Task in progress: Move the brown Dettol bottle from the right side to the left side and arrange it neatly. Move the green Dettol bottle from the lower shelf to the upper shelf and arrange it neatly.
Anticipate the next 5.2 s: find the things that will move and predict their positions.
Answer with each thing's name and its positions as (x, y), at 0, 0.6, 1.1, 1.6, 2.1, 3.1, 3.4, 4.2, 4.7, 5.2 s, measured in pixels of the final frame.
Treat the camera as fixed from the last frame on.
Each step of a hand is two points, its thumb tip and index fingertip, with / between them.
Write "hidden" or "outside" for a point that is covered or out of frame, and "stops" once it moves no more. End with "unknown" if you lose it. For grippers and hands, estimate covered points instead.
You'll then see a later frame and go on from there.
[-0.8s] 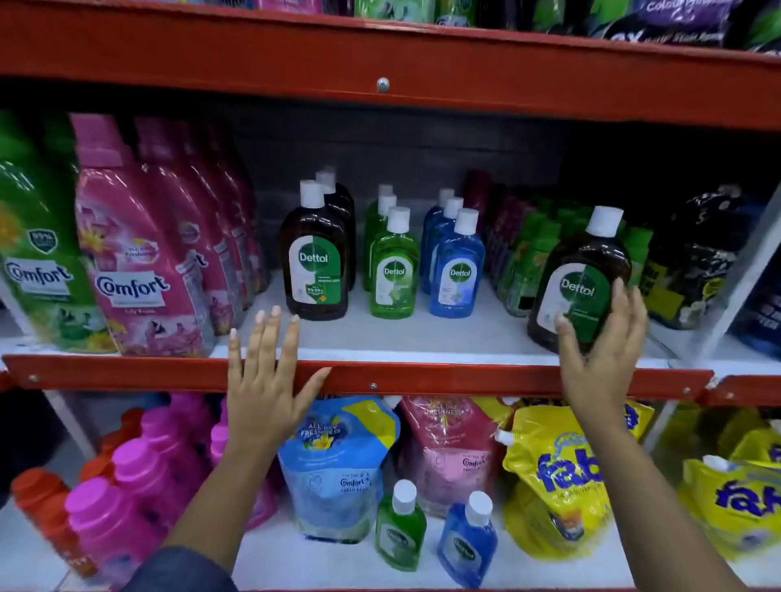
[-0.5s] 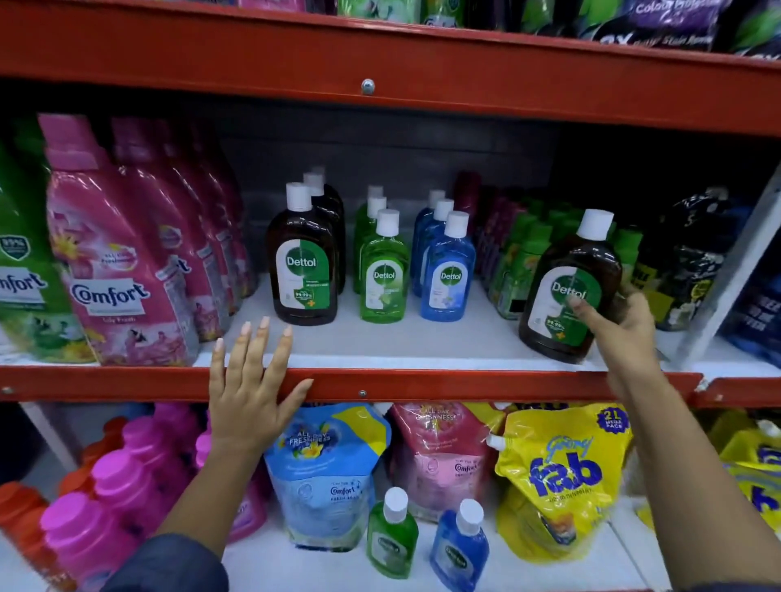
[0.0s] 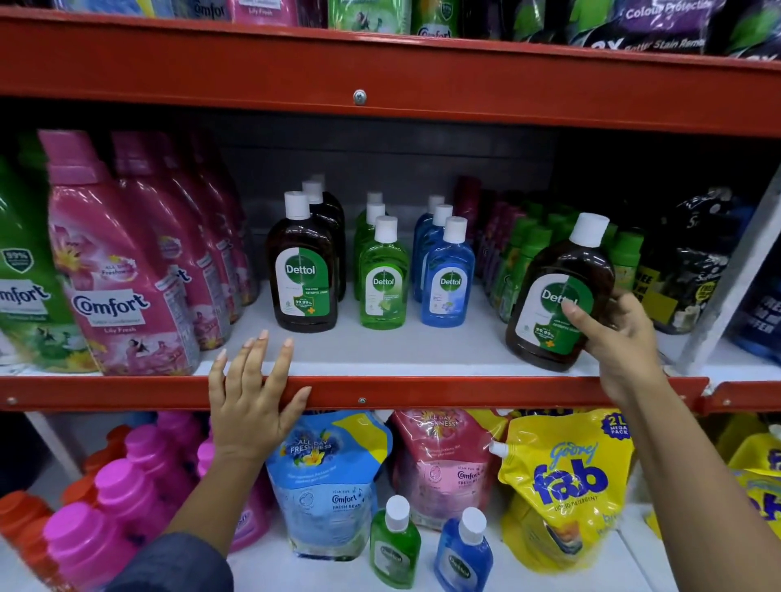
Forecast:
brown Dettol bottle: (560, 297) (389, 288) (304, 288) stops
green Dettol bottle: (394, 544) (394, 544) (394, 544) (394, 544) (394, 544) (405, 503) (421, 402) (388, 301) stops
right hand: (571, 304)/(585, 284) (392, 305)/(407, 278) (304, 299)/(321, 274) (340, 320)/(356, 283) (393, 530)/(415, 490) (396, 525)/(411, 487) (414, 419)/(428, 381) (381, 302)/(398, 279) (388, 320)/(417, 281) (447, 545)/(485, 491)

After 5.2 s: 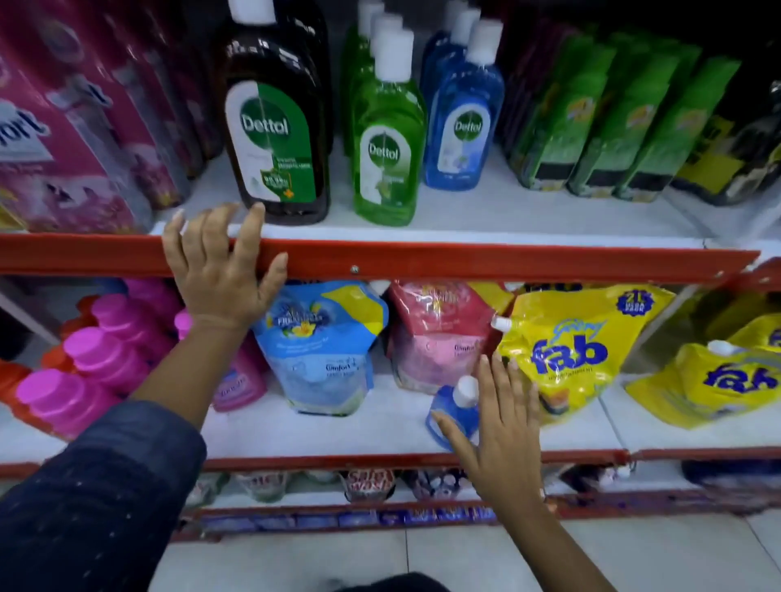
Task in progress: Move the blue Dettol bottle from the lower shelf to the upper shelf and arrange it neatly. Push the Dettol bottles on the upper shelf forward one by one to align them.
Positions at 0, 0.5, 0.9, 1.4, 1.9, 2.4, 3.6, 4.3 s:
blue Dettol bottle: (453, 415) (456, 411) (480, 383) (563, 206) (504, 122) (493, 141) (481, 133) (481, 133)
left hand: (272, 240)/(242, 199) (271, 241)/(239, 198) (274, 240)/(242, 199) (276, 234)/(244, 196) (279, 237)/(251, 200) (277, 238)/(250, 202) (144, 104)/(196, 105) (311, 49)/(367, 72)
right hand: (442, 407)/(483, 361) (449, 423)/(466, 408) (469, 396)/(489, 372) (545, 243)/(563, 212) (495, 134)/(518, 113) (482, 154)/(510, 122) (275, 166)/(305, 106) (402, 123)/(424, 107)

